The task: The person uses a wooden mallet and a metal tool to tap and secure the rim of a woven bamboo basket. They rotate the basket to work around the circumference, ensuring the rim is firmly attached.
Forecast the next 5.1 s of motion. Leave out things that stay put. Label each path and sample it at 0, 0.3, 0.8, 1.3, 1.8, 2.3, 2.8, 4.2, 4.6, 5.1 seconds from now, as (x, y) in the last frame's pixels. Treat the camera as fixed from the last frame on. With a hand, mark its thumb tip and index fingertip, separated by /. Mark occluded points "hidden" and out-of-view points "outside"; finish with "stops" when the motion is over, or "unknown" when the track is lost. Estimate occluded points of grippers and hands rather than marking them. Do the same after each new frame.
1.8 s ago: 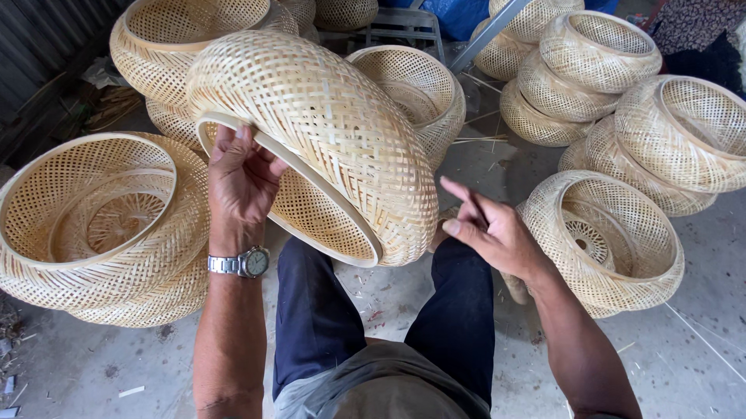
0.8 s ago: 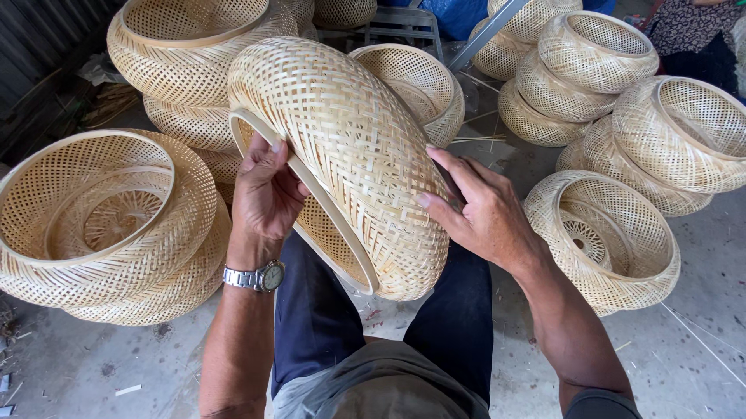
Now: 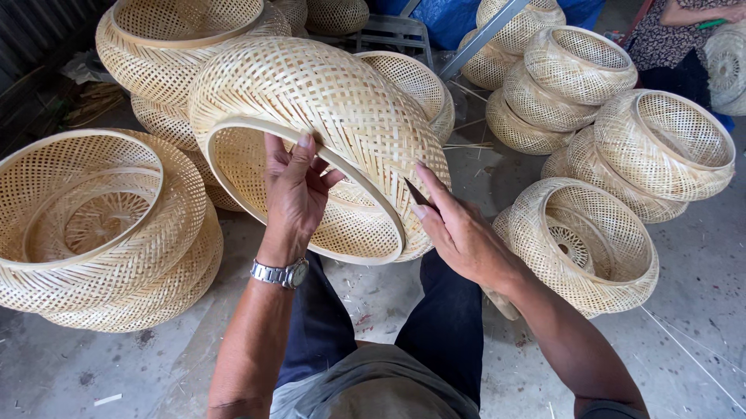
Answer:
round woven bamboo basket: (318, 151) (321, 151) (317, 151) (309, 151) (304, 149) (302, 149) (301, 149) (311, 150) stops
knife with wooden handle: (460, 250) (457, 249) (443, 252) (436, 246) (446, 246) (438, 250) (440, 253) (451, 240) (475, 235) (471, 231)
left hand: (305, 136)/(295, 112) (310, 139)/(299, 114) (311, 143)/(298, 118) (308, 151)/(275, 118) (307, 151)/(272, 119) (309, 151)/(276, 121) (308, 152)/(275, 122) (309, 149)/(281, 116) (295, 143)/(273, 113) (288, 145)/(270, 117)
right hand: (417, 209)/(419, 159) (416, 209)/(421, 159) (406, 206)/(412, 161) (412, 203)/(421, 156) (416, 206)/(422, 161) (402, 206)/(411, 156) (402, 201)/(413, 147) (404, 210)/(396, 177) (458, 187)/(471, 152) (419, 213)/(415, 159)

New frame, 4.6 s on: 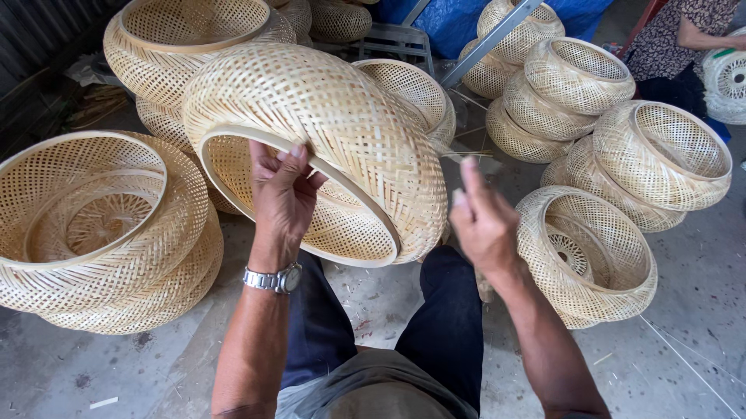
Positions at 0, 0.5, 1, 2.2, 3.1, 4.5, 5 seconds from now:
knife with wooden handle: (476, 239) (473, 234) (476, 235) (443, 265) (457, 251) (474, 272) (454, 271)
left hand: (299, 145)/(277, 115) (292, 147)/(275, 119) (289, 151)/(274, 116) (301, 161)/(276, 126) (292, 159)/(267, 125) stops
right hand: (459, 191)/(473, 157) (422, 216)/(419, 163) (425, 217)/(418, 160) (393, 222)/(396, 167) (425, 199)/(430, 163) (415, 223)/(423, 161) (402, 220)/(410, 165)

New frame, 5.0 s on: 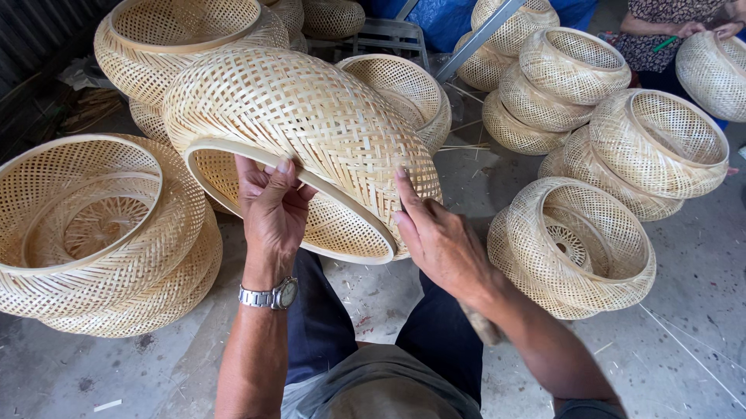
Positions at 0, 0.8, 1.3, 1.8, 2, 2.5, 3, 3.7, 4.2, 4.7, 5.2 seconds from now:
round woven bamboo basket: (303, 155) (320, 161) (327, 164) (333, 172) (335, 174) (328, 176) (331, 179) (331, 183) (329, 183) (341, 172) (280, 125)
knife with wooden handle: (449, 268) (443, 270) (455, 267) (471, 237) (469, 236) (504, 194) (471, 227) (460, 249) (464, 222) (453, 252) (420, 242)
left hand: (285, 161)/(264, 129) (349, 175)/(344, 157) (341, 172)/(339, 155) (327, 172)/(327, 156) (326, 173)/(326, 159) (310, 172)/(309, 155) (278, 172)/(283, 150) (283, 172)/(288, 150) (271, 167)/(282, 149) (304, 140)/(316, 128) (307, 155)/(310, 135)
right hand: (396, 218)/(402, 163) (403, 220)/(401, 182) (419, 228)/(416, 190) (418, 240)/(395, 185) (411, 239)/(383, 196) (440, 168)/(450, 128) (442, 198)/(435, 167) (379, 256)/(352, 200) (403, 193)/(397, 156) (435, 198)/(429, 215) (401, 188)/(391, 199)

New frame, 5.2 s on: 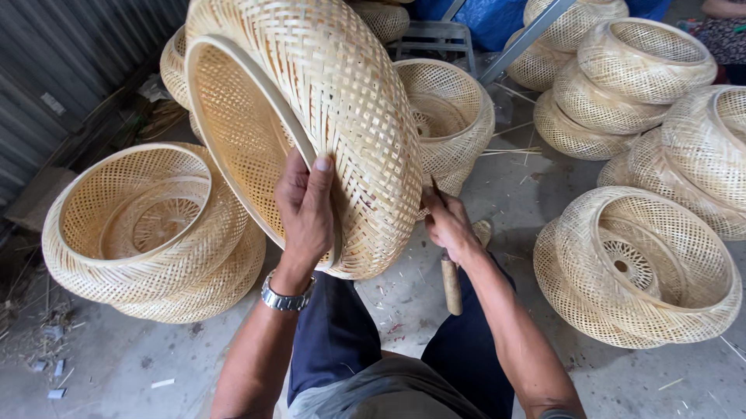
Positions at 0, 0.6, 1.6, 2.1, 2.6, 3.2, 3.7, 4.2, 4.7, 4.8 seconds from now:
round woven bamboo basket: (304, 128) (269, 149) (264, 155) (247, 148) (244, 142) (246, 144) (243, 144) (239, 146) (234, 150) (233, 149)
knife with wooden handle: (445, 248) (441, 229) (444, 242) (475, 232) (483, 301) (490, 266) (463, 208) (461, 206) (478, 176) (471, 186)
left hand: (324, 159)/(329, 139) (307, 186)/(311, 160) (249, 143)/(271, 136) (292, 137)/(295, 124) (284, 129)/(287, 116) (282, 132)/(286, 126) (287, 139)/(291, 126) (285, 144)/(292, 132) (283, 152)/(291, 138) (286, 154)/(291, 138)
right hand: (427, 191)/(417, 202) (396, 204)/(414, 154) (385, 253)/(418, 163) (425, 210)/(429, 148) (490, 230)/(460, 237) (473, 221)/(460, 191) (393, 212)/(372, 147) (390, 210)/(358, 168) (412, 136)/(396, 90) (408, 152)/(395, 102)

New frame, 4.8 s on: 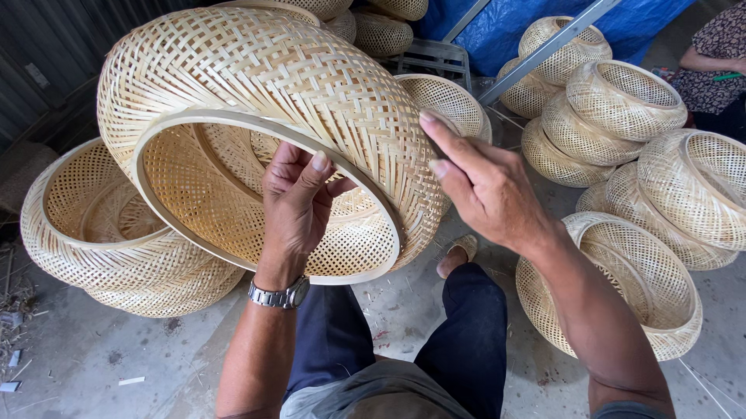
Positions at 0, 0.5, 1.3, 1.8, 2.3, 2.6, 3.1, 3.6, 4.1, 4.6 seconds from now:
knife with wooden handle: (495, 200) (469, 213) (433, 204) (435, 205) (439, 192) (436, 212) (447, 240) (469, 240) (452, 264) (450, 266)
left hand: (321, 154)/(326, 139) (320, 156)/(327, 140) (340, 163)/(345, 140) (334, 165)/(340, 143) (336, 164)/(341, 143) (329, 162)/(334, 142) (326, 161)/(335, 142) (340, 174)/(328, 139) (375, 202)/(351, 161) (384, 209)/(358, 168)
right hand: (437, 164)/(432, 115) (418, 188)/(413, 153) (398, 186)/(417, 131) (392, 187)/(414, 135) (398, 186)/(411, 132) (408, 185)/(411, 142) (397, 211)/(382, 165) (427, 208)/(424, 162) (418, 219)/(407, 211) (401, 221)/(407, 218)

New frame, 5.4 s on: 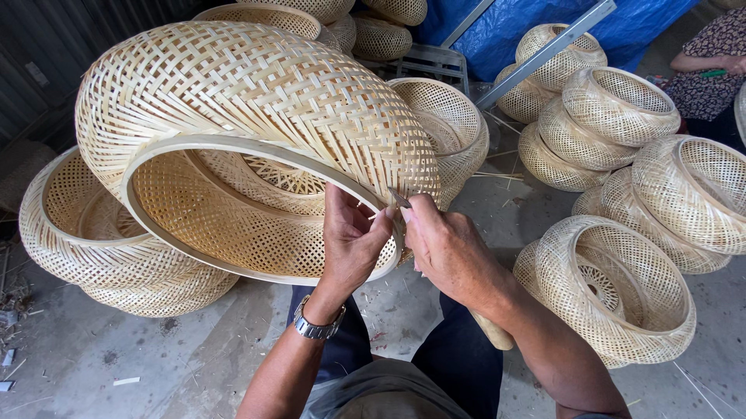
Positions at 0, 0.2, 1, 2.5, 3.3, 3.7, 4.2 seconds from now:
knife with wooden handle: (451, 270) (452, 269) (452, 270) (463, 262) (463, 272) (461, 278) (469, 267)
left hand: (389, 210)/(365, 171) (390, 208)/(366, 169) (394, 209)/(370, 170) (401, 208)/(375, 168) (402, 215)/(377, 173) (407, 213)/(383, 170) (396, 211)/(371, 170)
right hand: (403, 219)/(408, 213) (402, 219)/(408, 214) (406, 216)/(413, 211) (416, 210)/(421, 217) (416, 220)/(419, 205) (420, 218)/(422, 214) (429, 224)/(423, 205)

